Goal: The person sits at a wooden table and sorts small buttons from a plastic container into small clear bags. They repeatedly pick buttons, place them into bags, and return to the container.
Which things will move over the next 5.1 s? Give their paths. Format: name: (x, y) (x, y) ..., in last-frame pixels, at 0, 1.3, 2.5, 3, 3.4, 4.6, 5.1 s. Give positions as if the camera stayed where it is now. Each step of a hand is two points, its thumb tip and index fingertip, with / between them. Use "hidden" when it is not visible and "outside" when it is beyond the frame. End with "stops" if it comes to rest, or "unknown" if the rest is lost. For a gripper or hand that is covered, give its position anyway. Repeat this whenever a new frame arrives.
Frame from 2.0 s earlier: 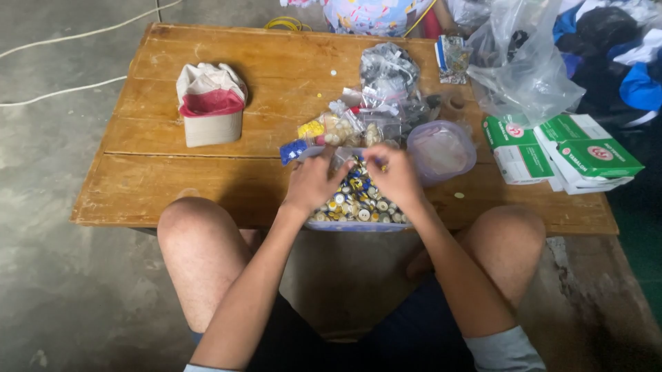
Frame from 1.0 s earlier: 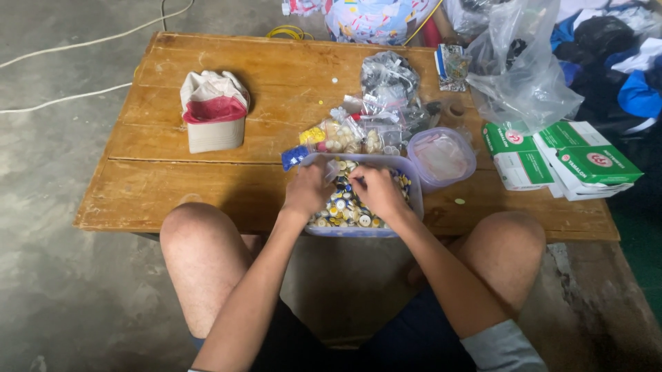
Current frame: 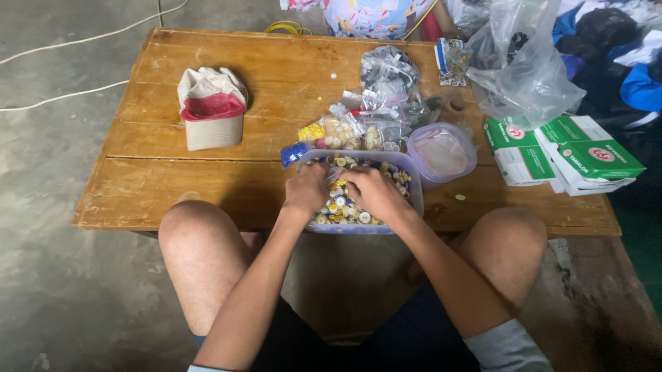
small clear plastic bag: (333, 175) (331, 162) (340, 169) (302, 149) (318, 173) (313, 169) (330, 183)
left hand: (329, 191)/(329, 177) (348, 164)/(350, 160) (356, 179)/(351, 170) (322, 142)/(325, 151) (334, 171)/(335, 169) (331, 171)/(325, 167) (336, 189)/(335, 176)
right hand: (350, 185)/(339, 183) (353, 167)/(352, 160) (353, 167)/(345, 161) (343, 187)/(333, 183) (343, 189)/(336, 189) (361, 197)/(363, 194) (351, 195)/(343, 191)

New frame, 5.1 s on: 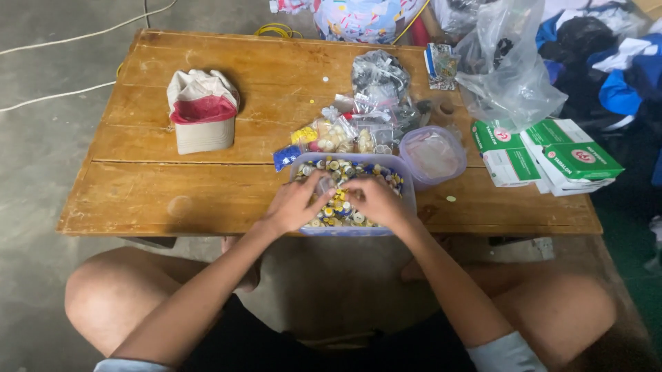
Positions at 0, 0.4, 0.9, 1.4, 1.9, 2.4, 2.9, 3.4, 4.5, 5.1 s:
small clear plastic bag: (325, 186) (328, 181) (332, 182) (333, 184) (340, 187) (339, 192) (341, 189) (327, 165) (335, 180) (334, 182)
left hand: (331, 192)/(329, 179) (339, 184)/(331, 178) (340, 192)/(335, 179) (341, 191)/(334, 179) (344, 195)/(339, 181) (341, 203)/(339, 184) (343, 200)/(343, 179) (340, 167)/(332, 166) (342, 185)/(334, 175) (343, 189)/(333, 179)
right hand: (345, 197)/(337, 193) (352, 211)/(348, 206) (343, 199)/(340, 195) (345, 199)/(342, 197) (359, 184)/(355, 173) (351, 189)/(344, 180) (353, 190)/(346, 168) (364, 194)/(356, 195) (364, 189)/(363, 189) (355, 201)/(352, 195)

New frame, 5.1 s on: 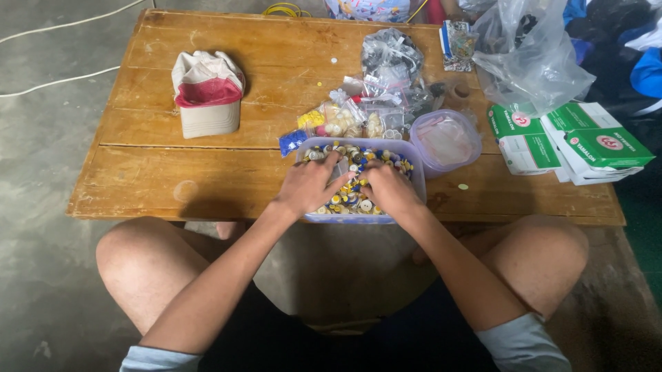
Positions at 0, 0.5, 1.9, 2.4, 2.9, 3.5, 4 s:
small clear plastic bag: (340, 167) (340, 170) (336, 159) (345, 160) (353, 155) (328, 144) (338, 159)
left hand: (349, 175)/(339, 165) (349, 175)/(340, 168) (355, 165)/(350, 161) (371, 168)/(357, 160) (376, 163)/(362, 162) (342, 154)/(340, 155) (353, 172)/(341, 152)
right hand: (362, 188)/(359, 182) (361, 182)/(359, 178) (366, 157)/(366, 146) (369, 149)/(368, 139) (372, 143)/(367, 137) (372, 173)/(367, 167) (370, 172)/(370, 168)

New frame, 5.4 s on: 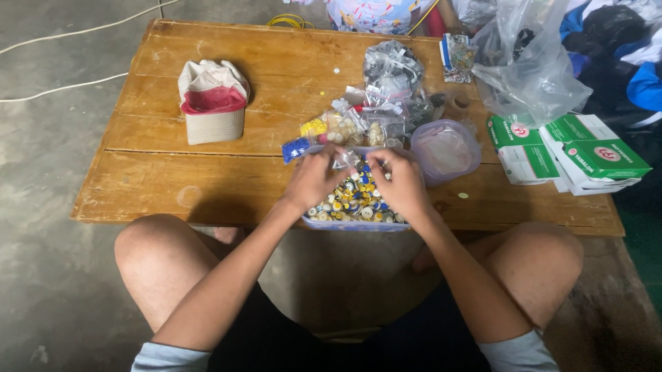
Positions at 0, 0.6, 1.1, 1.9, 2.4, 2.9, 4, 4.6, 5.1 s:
small clear plastic bag: (344, 160) (332, 152) (335, 176) (330, 172) (330, 162) (330, 161) (342, 163) (341, 174) (327, 148)
left hand: (353, 176)/(347, 159) (346, 154)/(335, 155) (331, 200)/(333, 172) (326, 189)/(331, 162) (338, 180)/(336, 156) (341, 180)/(340, 161) (356, 160)/(349, 164) (363, 189)/(353, 168) (344, 147)/(339, 154)
right hand: (372, 164)/(365, 157) (367, 190)/(364, 191) (357, 188)/(352, 183) (349, 208)/(345, 202) (352, 190)/(348, 184) (350, 186)/(344, 177) (366, 163)/(366, 153) (359, 171)/(353, 164) (361, 179)/(355, 171)

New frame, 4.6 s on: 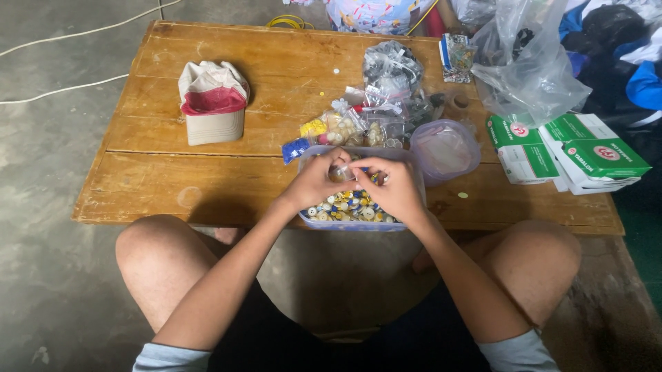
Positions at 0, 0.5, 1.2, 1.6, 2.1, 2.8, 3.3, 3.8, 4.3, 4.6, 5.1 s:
small clear plastic bag: (340, 173) (326, 147) (329, 154) (331, 157) (335, 152) (336, 151) (346, 147) (322, 154) (338, 168) stops
left hand: (362, 188)/(352, 167) (343, 147)/(338, 153) (344, 163)/(337, 154) (341, 173)/(331, 152) (337, 170)/(333, 149) (336, 162)/(333, 150) (345, 159)/(355, 130) (340, 160)/(335, 150) (343, 184)/(342, 177) (340, 183)/(342, 175) (341, 179)/(341, 168)
right hand: (358, 170)/(352, 163) (360, 178)/(354, 170) (351, 184)/(348, 181) (348, 185)/(346, 182) (355, 191)/(351, 185) (353, 187)/(351, 186) (371, 168)/(369, 165) (381, 176)/(372, 177) (367, 182)/(367, 182) (370, 180)/(367, 182) (359, 178)/(353, 184)

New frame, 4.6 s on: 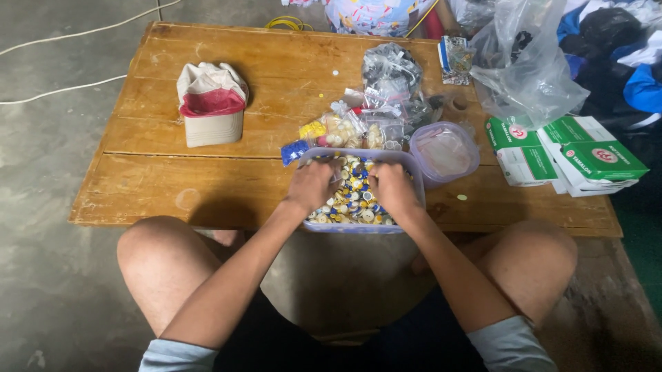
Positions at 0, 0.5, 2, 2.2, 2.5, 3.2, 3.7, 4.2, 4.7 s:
small clear plastic bag: (336, 172) (334, 172) (331, 162) (330, 161) (330, 163) (336, 167) (341, 174) (331, 160) (333, 158)
small yellow button: hidden hidden (356, 161) (355, 161) (355, 162) (358, 158) (345, 174) hidden hidden
left hand: (339, 184)/(341, 177) (340, 181)/(340, 170) (351, 166)/(353, 160) (350, 165)/(353, 160) (352, 167)/(353, 161) (358, 175)/(355, 170) (361, 194)/(350, 183) (353, 166)/(347, 168) (347, 170)/(336, 154)
right hand: (368, 181)/(366, 183) (357, 180)/(352, 186) (360, 168)/(359, 159) (362, 167)/(359, 158) (359, 169)/(358, 159) (362, 162)/(361, 151) (351, 177)/(347, 165) (368, 162)/(359, 157) (358, 187)/(356, 183)

